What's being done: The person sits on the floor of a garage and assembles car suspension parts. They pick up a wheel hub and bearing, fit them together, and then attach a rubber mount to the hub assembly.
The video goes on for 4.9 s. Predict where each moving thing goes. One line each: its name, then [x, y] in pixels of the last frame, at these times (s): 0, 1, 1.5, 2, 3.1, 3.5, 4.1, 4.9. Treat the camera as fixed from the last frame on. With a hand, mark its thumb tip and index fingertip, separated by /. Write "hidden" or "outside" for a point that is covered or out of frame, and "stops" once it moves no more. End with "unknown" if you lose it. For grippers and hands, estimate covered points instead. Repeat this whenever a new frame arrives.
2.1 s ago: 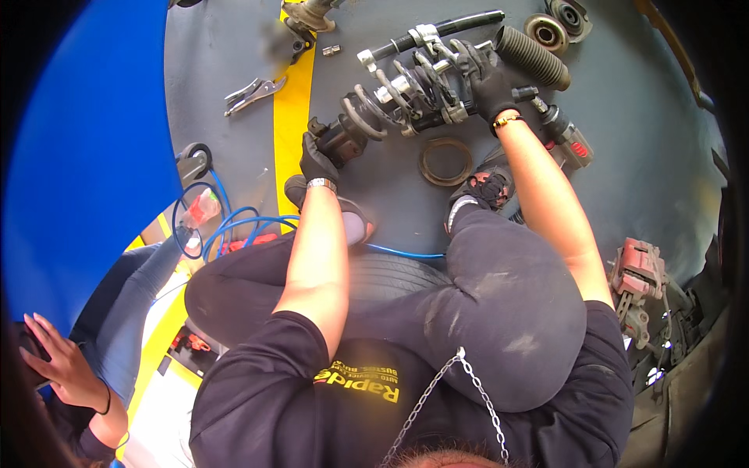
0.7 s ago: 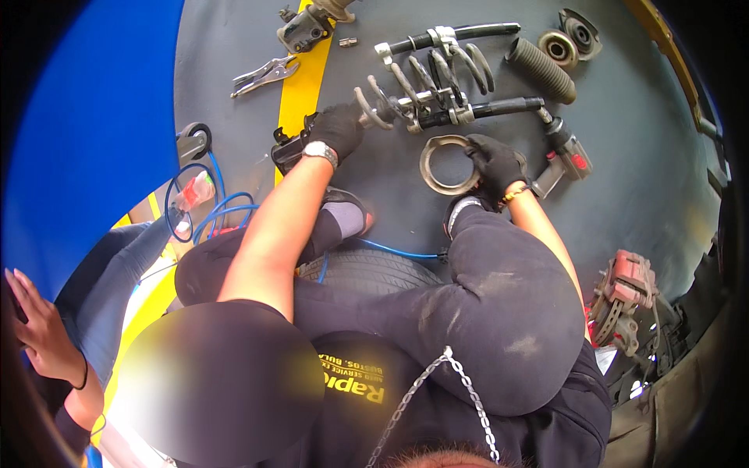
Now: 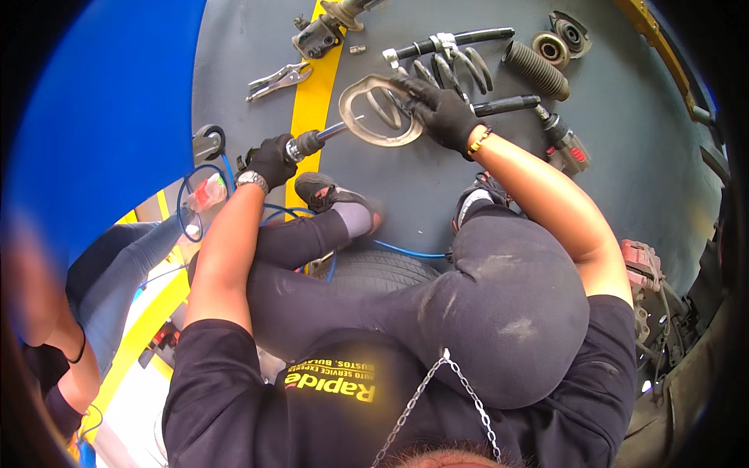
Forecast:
black shock absorber strut: [293, 150] [349, 134] [340, 154] [335, 156] [368, 133] [355, 140] [277, 159] [385, 113]
thin brown spring seat ring: [382, 111] [354, 133] [353, 141] [357, 141] [360, 137] [342, 142] [262, 165] [364, 124]
left hand: [291, 162]/[292, 145] [353, 139]/[349, 120] [338, 159]/[340, 157] [326, 147]/[323, 148] [362, 161]/[361, 114] [357, 160]/[358, 129] [278, 173]/[271, 151] [370, 136]/[355, 124]
right hand: [406, 103]/[396, 76] [363, 163]/[355, 145] [369, 189]/[357, 170] [368, 189]/[358, 171] [421, 133]/[410, 122] [430, 144]/[408, 110] [528, 92]/[531, 79] [474, 91]/[491, 65]

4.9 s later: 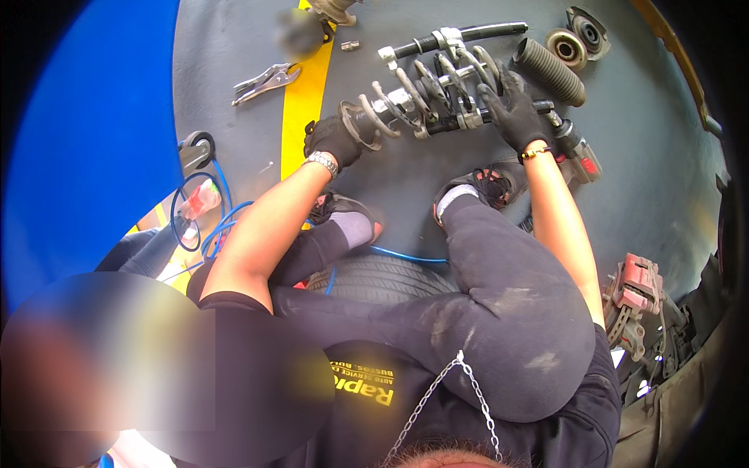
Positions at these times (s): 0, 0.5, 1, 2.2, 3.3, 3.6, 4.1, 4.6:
coil spring with compressor clamps: [438, 87] [444, 90] [437, 92] [434, 93] [419, 100] stops
ribbed rubber dust boot: [550, 71] [550, 71] [550, 71] [550, 71] [497, 82] [477, 86] [459, 91] [452, 92]
left hand: [367, 139]/[351, 125] [377, 127]/[354, 117] [368, 136]/[359, 111] [365, 138]/[364, 117] [365, 137]/[347, 116] [364, 136]/[347, 119] [368, 135]/[352, 120] [369, 136]/[357, 107]
right hand: [481, 92]/[500, 63] [477, 96]/[500, 63] [476, 96]/[499, 60] [470, 103]/[487, 70] [525, 96]/[511, 56] [500, 94]/[497, 55] [487, 89]/[488, 69] [481, 94]/[479, 68]

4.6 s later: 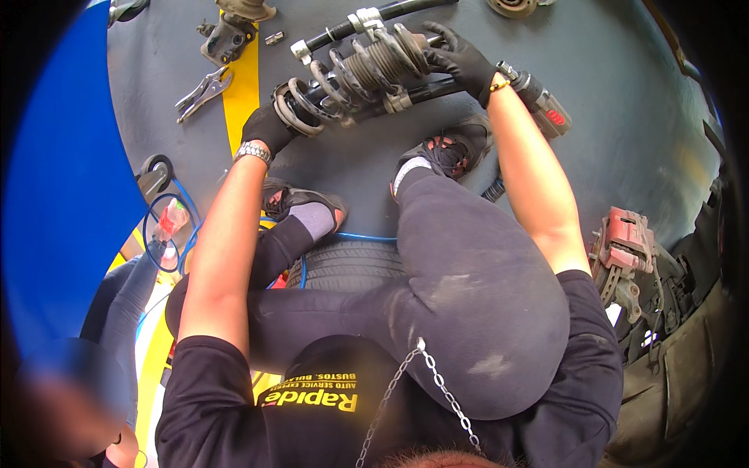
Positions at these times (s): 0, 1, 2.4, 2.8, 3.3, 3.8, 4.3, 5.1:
black shock absorber strut: [316, 98] [308, 102] [304, 102] [301, 105] [350, 86] stops
coil spring with compressor clamps: [357, 78] [345, 76] [341, 78] [336, 79] [427, 48] stops
ribbed rubber dust boot: [386, 62] [371, 63] [363, 66] [361, 66] [428, 57] stops
round metal spring seat dish: [513, 5] outside [496, 52] [502, 51] [446, 93] [463, 90] [486, 109] [505, 116]
small black bearing ring: hidden hidden hidden hidden [511, 17] [465, 19] [558, 120] [566, 131]
left hand: [310, 125]/[294, 99] [312, 126]/[300, 97] [301, 130]/[296, 99] [290, 138]/[277, 113] [348, 63]/[383, 22] [340, 34]/[438, 26] [362, 44]/[453, 35] [369, 38]/[461, 33]
right hand: [417, 58]/[412, 31] [490, 15]/outside [472, 80]/[485, 78] [471, 75]/[485, 67] [446, 140]/[447, 124] [461, 28]/[479, 12] [538, 147]/[533, 86] [559, 169]/[534, 89]

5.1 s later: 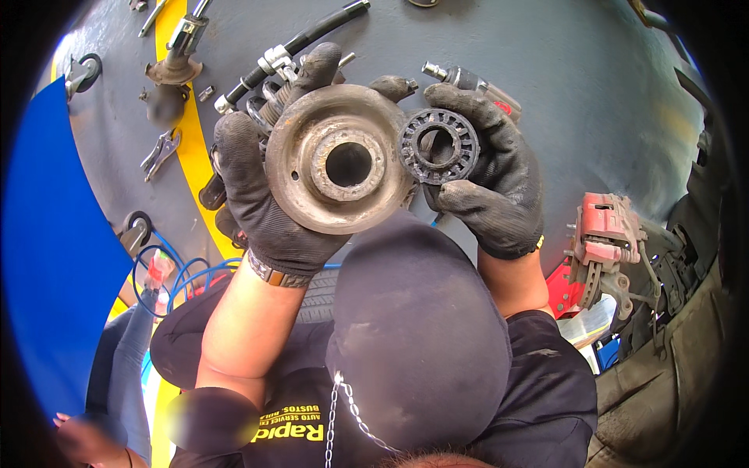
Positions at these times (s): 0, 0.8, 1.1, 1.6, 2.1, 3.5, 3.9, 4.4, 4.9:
round metal spring seat dish: [341, 159] [338, 149] [346, 150] [354, 148] [369, 156] [315, 143] [320, 136] [327, 122] [349, 118]
small black bearing ring: [439, 147] [398, 162] [430, 157] [380, 149] [391, 154] [317, 143] [322, 135] [339, 118] hidden
dark round metal cap: hidden hidden hidden hidden hidden [422, 1] [420, 9] [432, 57] [356, 129]
left hand: [203, 125]/[328, 59] [216, 112]/[330, 53] [215, 111]/[336, 49] [333, 100]/[339, 55] [346, 129]/[350, 59] [248, 114]/[321, 63] [255, 101]/[323, 56] [256, 85]/[325, 43] [251, 81]/[356, 28]
right hand: [441, 198]/[431, 93] [393, 219]/[405, 106] [422, 215]/[433, 97] [385, 197]/[394, 108] [393, 202]/[403, 96] [422, 13]/[431, 7] [435, 7]/[449, 14] [446, 71]/[448, 50] [373, 191]/[369, 154]

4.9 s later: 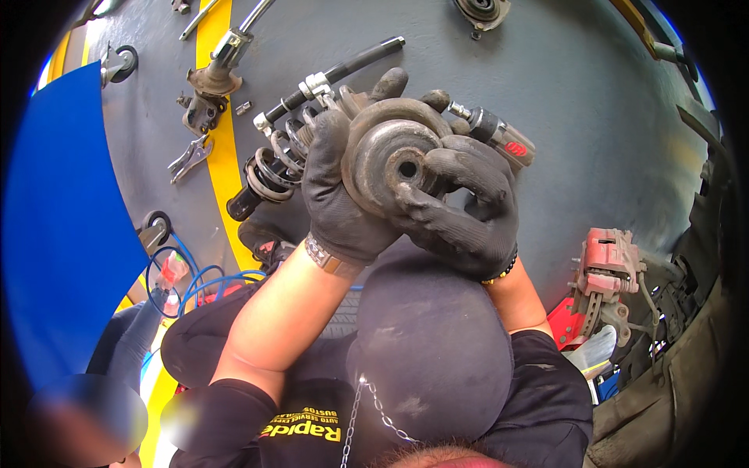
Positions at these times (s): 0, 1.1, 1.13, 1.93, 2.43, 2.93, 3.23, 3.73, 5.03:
round metal spring seat dish: [394, 156] [372, 187] [373, 187] [355, 162] [354, 167] [366, 170] [359, 169] [371, 165] [372, 206]
dark round metal cap: [400, 166] [365, 197] [367, 196] [354, 165] [352, 170] [363, 174] [356, 172] [377, 165] [373, 211]
triangular strut mount plate: [482, 9] [482, 9] [482, 9] [490, 6] [557, 80] [559, 155] [560, 158] [508, 113] [467, 68]
thick black rubber mount ring: [482, 6] [482, 6] [482, 6] [488, 4] [567, 91] [548, 109] [535, 121] [510, 145] [468, 65]
flanged metal center bushing: hidden hidden hidden hidden [534, 62] [548, 159] [545, 161] hidden hidden
left hand: [315, 111]/[404, 75] [301, 175]/[384, 101] [305, 176]/[385, 103] [306, 144]/[366, 95] [303, 152]/[363, 98] [313, 153]/[374, 101] [306, 151]/[369, 101] [346, 154]/[380, 114] [368, 208]/[376, 190]
right hand: [406, 219]/[410, 188] [473, 69]/[502, 47] [478, 52]/[506, 39] outside [581, 87]/[541, 51] [553, 141]/[494, 95] [558, 139]/[489, 80] [514, 149]/[519, 98] [470, 60]/[473, 51]

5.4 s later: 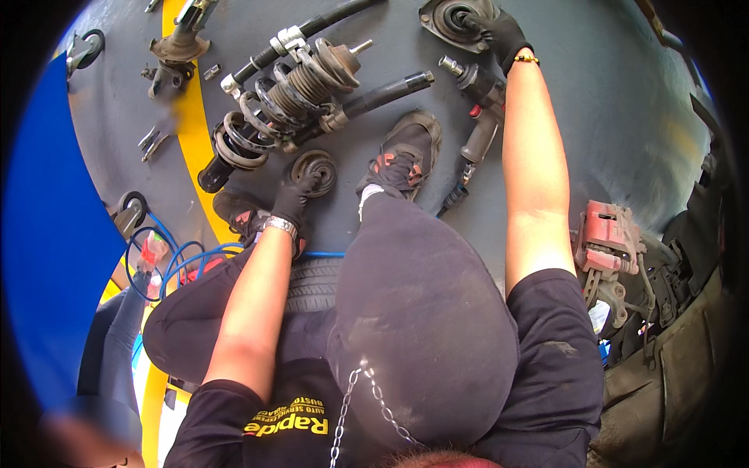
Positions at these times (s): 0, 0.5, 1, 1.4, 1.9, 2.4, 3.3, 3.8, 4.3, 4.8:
triangular strut mount plate: [459, 22] [463, 25] [391, 97] [424, 107] [497, 121] [567, 121] [531, 83] [420, 62] [376, 88] [349, 120]
thick black rubber mount ring: [460, 20] [465, 24] [396, 101] [462, 119] [539, 135] [550, 129] [573, 117] [520, 97] [580, 118] [591, 147]
flanged metal center bushing: hidden hidden hidden [386, 87] [396, 99] [401, 92] [410, 153] hidden hidden hidden
left hand: [313, 175]/[307, 161] [382, 151]/[370, 117] [414, 97]/[405, 56] [347, 41]/[413, 44] [331, 37]/[408, 36] [335, 65]/[388, 15] [441, 166]/[442, 89] [434, 127]/[407, 60] [341, 149]/[349, 86] [312, 157]/[328, 115]
right hand: [463, 16]/[465, 5] [484, 33]/[479, 17] [405, 116]/[412, 89] [443, 129]/[457, 80] [458, 118]/[476, 80] [570, 115]/[522, 51] [486, 97]/[527, 74] [510, 79]/[518, 38] [556, 109]/[545, 51] [604, 120]/[560, 35]

